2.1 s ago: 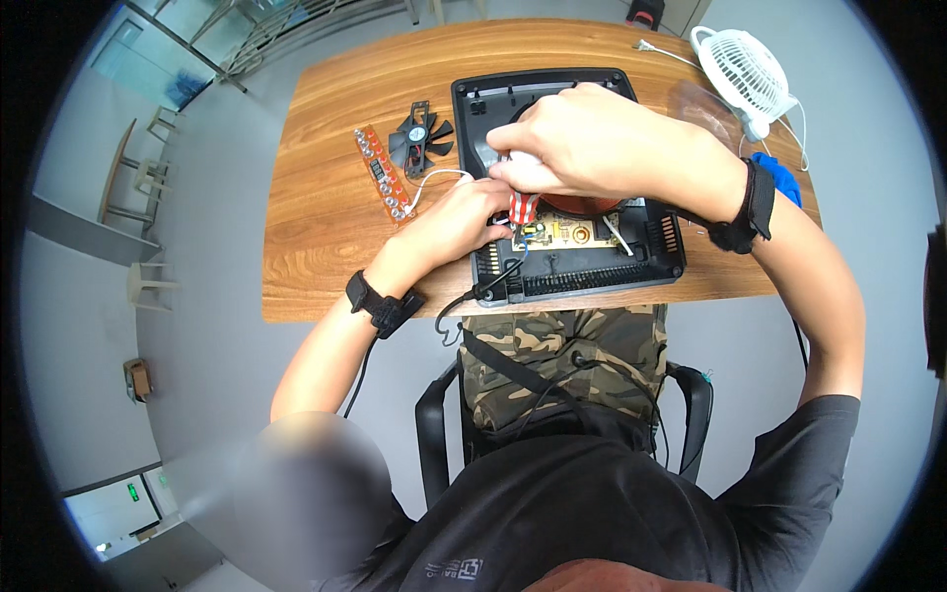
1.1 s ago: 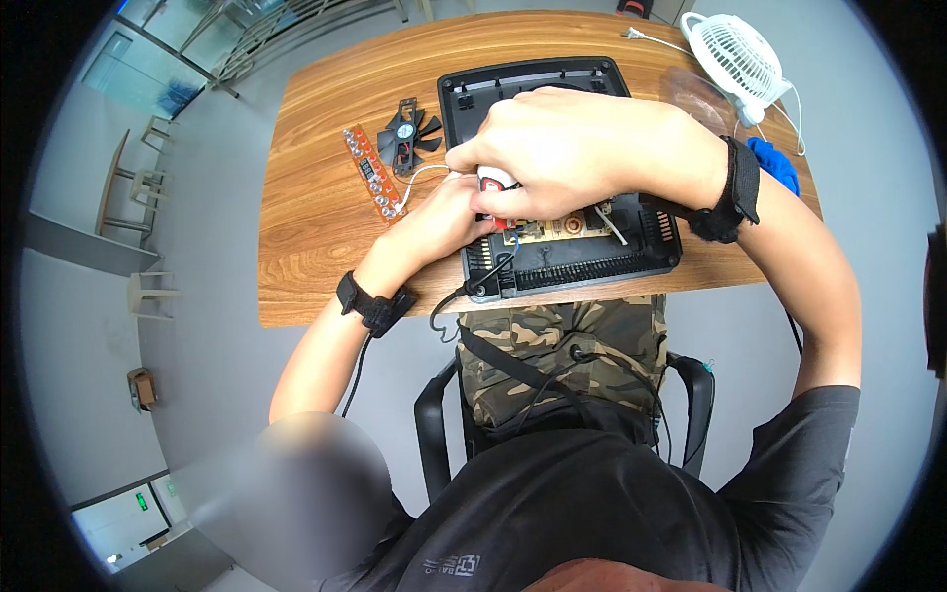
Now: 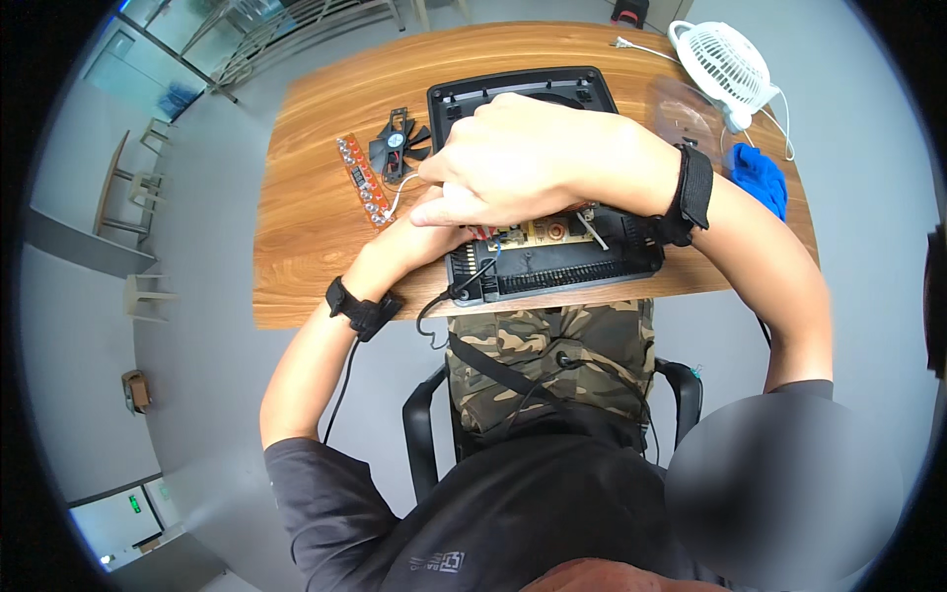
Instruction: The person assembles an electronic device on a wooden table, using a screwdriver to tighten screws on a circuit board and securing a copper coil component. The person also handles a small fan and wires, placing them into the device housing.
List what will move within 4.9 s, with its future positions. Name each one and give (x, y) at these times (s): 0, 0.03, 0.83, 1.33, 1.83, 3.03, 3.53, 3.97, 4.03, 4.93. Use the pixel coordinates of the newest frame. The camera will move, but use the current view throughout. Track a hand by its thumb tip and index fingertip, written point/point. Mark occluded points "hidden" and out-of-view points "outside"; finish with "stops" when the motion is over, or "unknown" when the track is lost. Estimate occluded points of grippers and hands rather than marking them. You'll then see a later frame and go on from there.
stars-and-stripes screwdriver: (479, 231) (482, 233) (471, 204) (473, 206) hidden (504, 223) (505, 233) (496, 231) (503, 232) (515, 229)
left hand: (481, 224)/(491, 195) (484, 224)/(494, 196) (489, 221)/(491, 201) (484, 219)/(485, 204) (470, 223)/(479, 207) (467, 235)/(476, 207) (462, 233)/(469, 211) (478, 226)/(479, 206) (475, 224)/(476, 206) (473, 231)/(478, 215)
right hand: (445, 202)/(456, 177) (450, 200)/(457, 173) (472, 202)/(460, 172) (479, 202)/(463, 174) (472, 216)/(493, 186) (469, 233)/(476, 187) (465, 231)/(475, 198) (466, 203)/(468, 181) (465, 209)/(471, 186) (504, 222)/(505, 196)

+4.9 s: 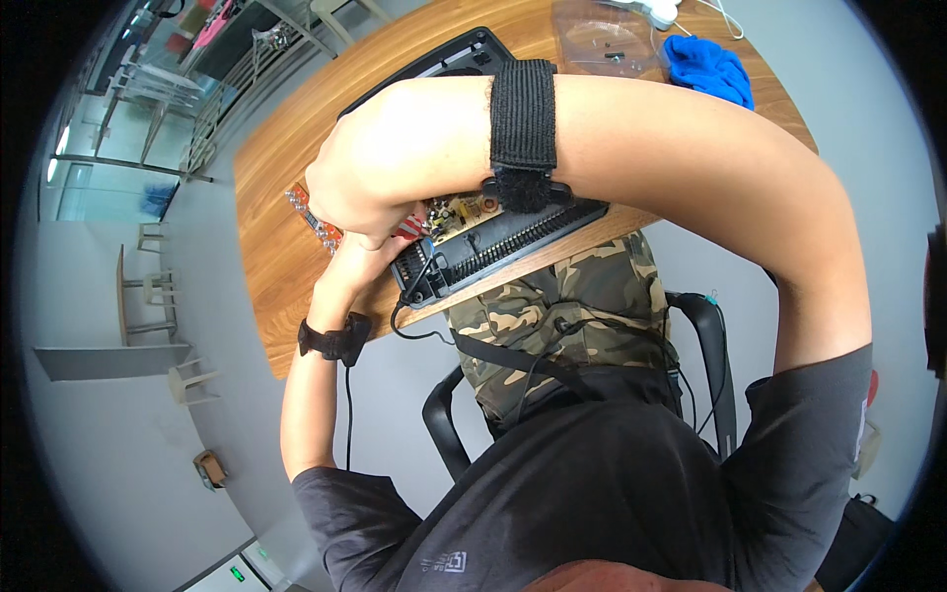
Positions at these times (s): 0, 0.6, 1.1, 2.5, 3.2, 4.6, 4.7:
stars-and-stripes screwdriver: (410, 226) (380, 184) (617, 87) (688, 110) (655, 77) (353, 131) (355, 133)
left hand: (416, 233)/(415, 217) (419, 239)/(413, 221) (412, 200)/(411, 191) (597, 128)/(592, 130) (559, 107)/(561, 106) (408, 183)/(393, 187) (408, 183)/(395, 187)
right hand: (391, 226)/(393, 200) (358, 184)/(377, 130) (612, 74)/(628, 54) (689, 96)/(705, 84) (663, 65)/(673, 46) (338, 141)/(357, 88) (342, 139)/(359, 87)

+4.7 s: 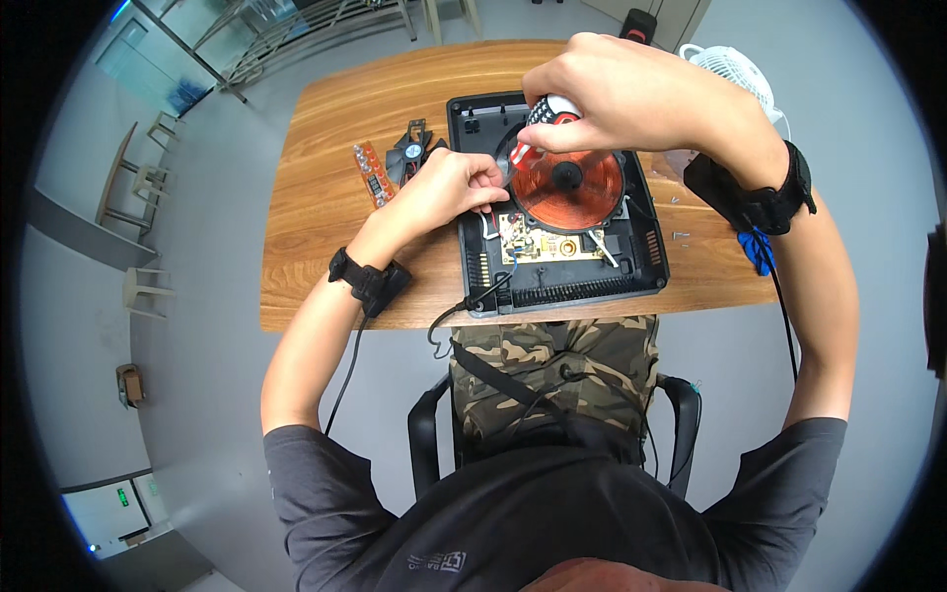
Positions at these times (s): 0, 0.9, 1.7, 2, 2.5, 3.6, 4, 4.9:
stars-and-stripes screwdriver: (531, 136) (548, 145) (536, 154) (533, 168) (535, 173) (541, 151) (532, 145) (527, 155)
left hand: (503, 196)/(488, 193) (516, 203)/(498, 195) (509, 205)/(496, 196) (505, 214)/(497, 204) (504, 221)/(514, 206) (492, 246)/(490, 237) stops
right hand: (528, 136)/(547, 98) (545, 141)/(562, 106) (539, 167)/(559, 126) (530, 184)/(558, 144) (530, 186)/(563, 139) (546, 160)/(568, 135) (538, 149)/(568, 129) (532, 166)/(562, 142)

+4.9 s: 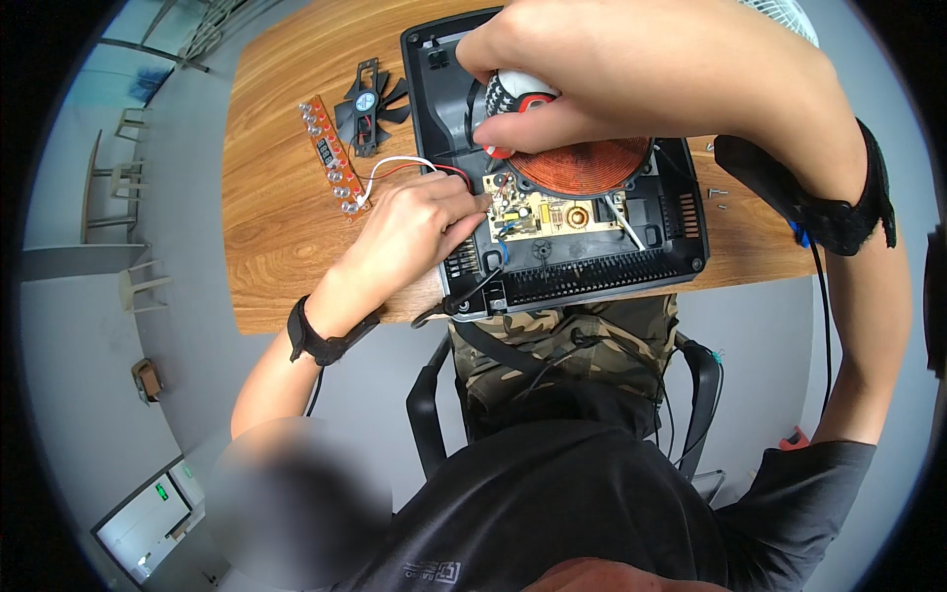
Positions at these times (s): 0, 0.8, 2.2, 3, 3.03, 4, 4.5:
stars-and-stripes screwdriver: (509, 114) (507, 118) (465, 180) (476, 152) (474, 154) (481, 124) (466, 126)
left hand: (477, 221)/(481, 207) (480, 216)/(462, 218) (476, 216)/(476, 207) (495, 156)/(470, 145) (496, 157)/(471, 146) (501, 158)/(478, 128) (480, 159)/(451, 144)
right hand: (519, 139)/(571, 86) (525, 148)/(559, 79) (448, 158)/(454, 127) (435, 136)/(466, 102) (429, 139)/(459, 96) (491, 147)/(478, 97) (459, 97)/(467, 59)

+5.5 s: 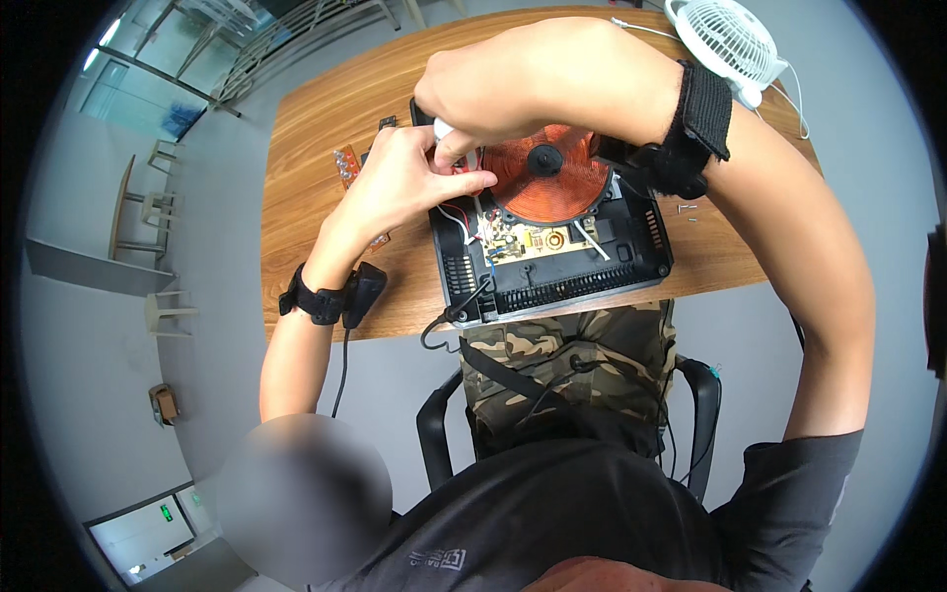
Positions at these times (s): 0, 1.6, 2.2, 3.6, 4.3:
stars-and-stripes screwdriver: (460, 152) (435, 165) (444, 164) (444, 179) (468, 193)
left hand: (475, 183)/(452, 172) (474, 191)/(464, 154) (478, 193)/(469, 160) (460, 195)/(462, 171) (471, 205)/(473, 159)
right hand: (452, 154)/(496, 121) (461, 168)/(467, 155) (453, 175)/(466, 145) (466, 178)/(468, 164) (457, 189)/(470, 169)

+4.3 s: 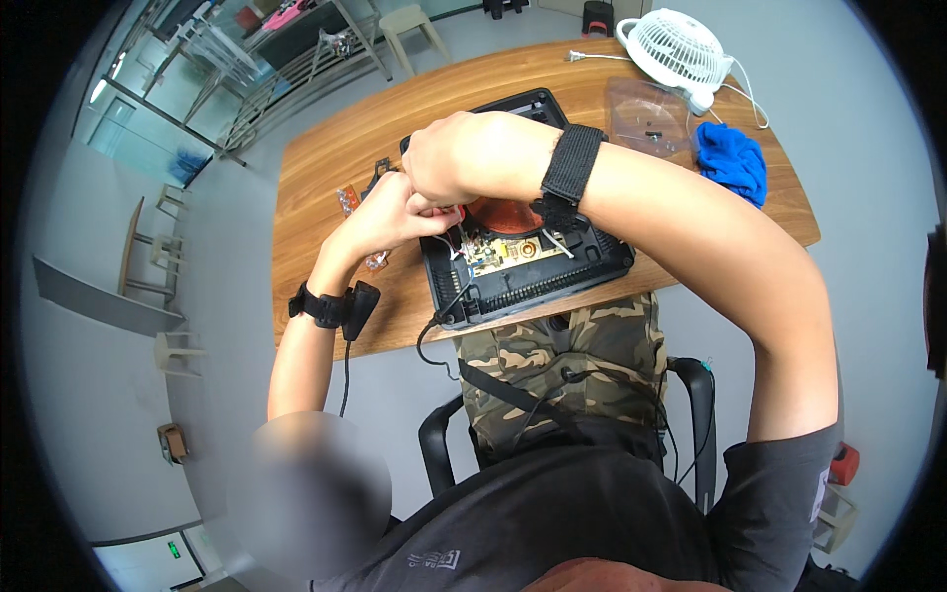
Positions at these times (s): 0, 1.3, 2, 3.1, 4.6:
stars-and-stripes screwdriver: (447, 213) (439, 164) (679, 151) (700, 225) (700, 226)
round copper coil: (507, 212) (507, 212) (515, 184) (510, 183) (508, 177)
left hand: (453, 226)/(453, 188) (459, 187)/(451, 175) (492, 181)/(481, 179) (460, 188)/(450, 189) (485, 257)/(462, 219)
right hand: (437, 209)/(448, 194) (431, 169)/(474, 143) (692, 147)/(713, 140) (703, 249)/(723, 238) (583, 212)/(549, 152)

